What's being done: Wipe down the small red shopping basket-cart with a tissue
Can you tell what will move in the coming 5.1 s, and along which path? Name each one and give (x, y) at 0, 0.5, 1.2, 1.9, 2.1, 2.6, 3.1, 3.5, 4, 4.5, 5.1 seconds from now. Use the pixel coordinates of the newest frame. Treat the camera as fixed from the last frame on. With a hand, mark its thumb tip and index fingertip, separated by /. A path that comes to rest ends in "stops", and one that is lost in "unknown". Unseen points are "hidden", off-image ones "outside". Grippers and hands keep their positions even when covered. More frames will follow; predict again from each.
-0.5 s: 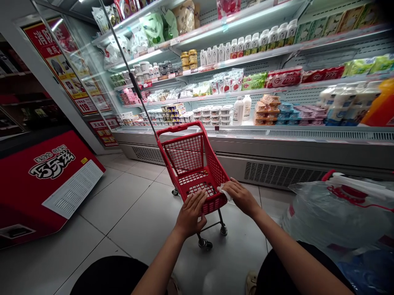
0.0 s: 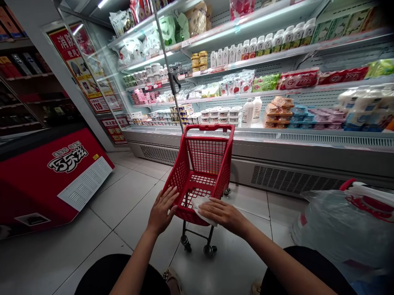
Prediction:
small red shopping cart: (201, 176) (209, 174) (213, 172) (211, 172) (211, 171) (208, 170) (208, 171) (208, 171) (208, 172) (205, 172) (203, 170)
white tissue: (203, 208) (204, 184) (202, 184) (220, 171) (243, 152) (249, 143) (246, 146) (224, 164) (208, 178) (220, 167) (215, 167)
left hand: (176, 205)/(180, 192) (209, 207)/(199, 187) (193, 199)/(195, 185) (205, 191)/(208, 177) (204, 193)/(207, 177) (203, 194)/(205, 178) (205, 197)/(205, 180) (206, 198)/(207, 180) (204, 197)/(205, 179) (212, 198)/(212, 177) (197, 204)/(198, 185)
right hand: (212, 216)/(198, 213) (213, 200)/(201, 191) (212, 198)/(199, 190) (228, 178)/(215, 171) (251, 161)/(239, 152) (260, 155)/(246, 146) (259, 158)/(245, 149) (238, 174)/(224, 167) (218, 193)/(204, 184) (226, 181)/(214, 171) (222, 179)/(210, 171)

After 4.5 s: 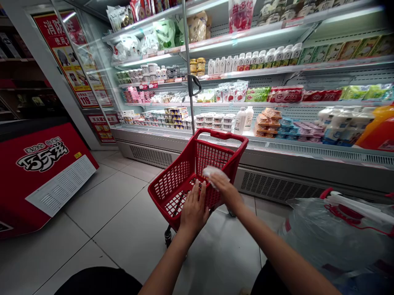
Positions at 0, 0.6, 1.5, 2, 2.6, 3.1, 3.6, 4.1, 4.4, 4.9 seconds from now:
small red shopping cart: (198, 179) (196, 176) (194, 173) (194, 171) (198, 172) stops
white tissue: (213, 174) (208, 174) (201, 194) (210, 192) (209, 199) (206, 202) (210, 203) (209, 200) (208, 201) (211, 202)
left hand: (204, 206)/(205, 184) (189, 212)/(190, 192) (192, 207)/(189, 186) (204, 216)/(203, 191) (202, 211)/(201, 190) (200, 209)/(205, 190) (206, 203)/(204, 200) (207, 189)/(208, 188) (204, 190)/(206, 189) (205, 204)/(209, 202)
right hand: (218, 188)/(207, 178) (214, 186)/(203, 177) (207, 210)/(193, 200) (220, 208)/(206, 196) (215, 210)/(204, 197) (221, 212)/(208, 212) (220, 210)/(214, 213) (219, 211)/(210, 212) (222, 207)/(211, 200) (226, 202)/(217, 194)

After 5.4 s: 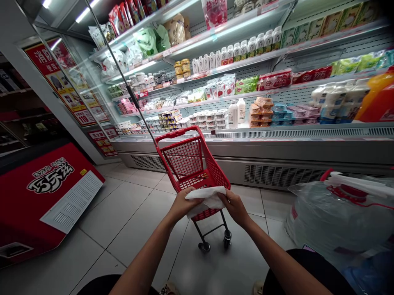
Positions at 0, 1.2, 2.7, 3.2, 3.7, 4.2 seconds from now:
white tissue: (205, 199) (191, 206) (192, 194) (204, 206) (199, 202) (194, 203)
left hand: (205, 199)/(200, 197) (186, 220)/(202, 204) (191, 201)/(193, 192) (194, 201)/(201, 195) (184, 201)/(194, 192) (203, 219)/(207, 203)
right hand: (219, 194)/(214, 191) (222, 208)/(211, 191) (216, 202)/(214, 188) (214, 198)/(211, 196) (205, 211)/(203, 206) (211, 208)/(205, 195)

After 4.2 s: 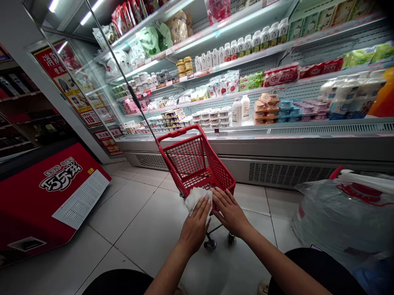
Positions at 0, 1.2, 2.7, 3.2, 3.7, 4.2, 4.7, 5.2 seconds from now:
small red shopping cart: (197, 170) (199, 172) (203, 174) (202, 177) (202, 179) (202, 181) (199, 181) (198, 180)
white tissue: (198, 201) (204, 188) (202, 180) (204, 182) (190, 179) (158, 170) (164, 175) (163, 174)
left hand: (208, 217)/(212, 201) (210, 204)/(215, 189) (204, 195)/(213, 180) (210, 196)/(216, 182) (197, 191)/(202, 177) (169, 184)/(172, 169) (171, 186)/(174, 172) (173, 184)/(176, 172)
right hand: (216, 206)/(209, 193) (216, 205)/(215, 190) (238, 201)/(228, 190) (223, 204)/(218, 185) (211, 196)/(209, 177) (209, 198)/(205, 179) (207, 199)/(202, 181) (204, 200)/(200, 181)

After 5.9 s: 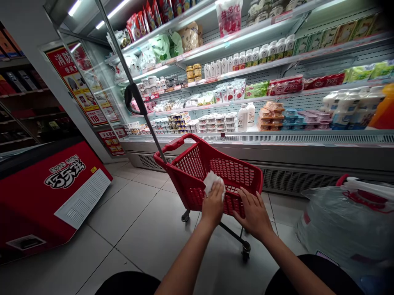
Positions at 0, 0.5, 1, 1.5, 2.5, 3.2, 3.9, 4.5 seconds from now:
small red shopping cart: (211, 179) (208, 177) (203, 180) (204, 181) (208, 187) (206, 187) (201, 185) (202, 186)
white tissue: (214, 184) (207, 184) (199, 187) (204, 194) (190, 196) (179, 203) (185, 207) (193, 214)
left hand: (220, 197)/(224, 183) (217, 195)/(218, 181) (208, 197)/(209, 183) (214, 206)/(215, 190) (200, 206)/(201, 193) (189, 213)/(188, 197) (195, 218)/(195, 202) (196, 232)/(205, 215)
right hand: (235, 208)/(237, 189) (236, 206)/(235, 189) (229, 215)/(227, 194) (226, 219)/(224, 198) (231, 219)/(226, 199) (225, 223)/(220, 203) (231, 213)/(215, 196) (236, 219)/(219, 199)

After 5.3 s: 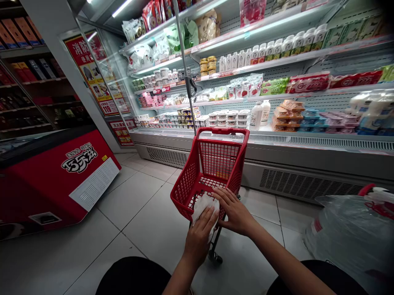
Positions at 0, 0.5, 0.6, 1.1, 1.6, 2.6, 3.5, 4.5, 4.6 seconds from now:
small red shopping cart: (209, 179) (214, 181) (213, 181) (222, 181) (223, 181) (228, 178) (215, 177) (209, 183) (209, 183)
white tissue: (205, 207) (179, 198) (180, 199) (209, 213) (207, 196) (216, 189) (204, 178) (175, 175) (182, 178)
left hand: (207, 229)/(218, 212) (177, 213)/(188, 197) (180, 215)/(190, 199) (211, 231)/(222, 216) (216, 209)/(220, 201) (226, 197)/(228, 194) (203, 188)/(212, 176) (182, 188)/(185, 172) (185, 191)/(190, 176)
right hand: (216, 218)/(211, 194) (217, 213)/(215, 193) (216, 217)/(208, 202) (223, 229)/(223, 208) (233, 225)/(232, 203) (238, 220)/(241, 197) (241, 215)/(245, 193) (239, 213)/(239, 191) (240, 213)/(239, 191)

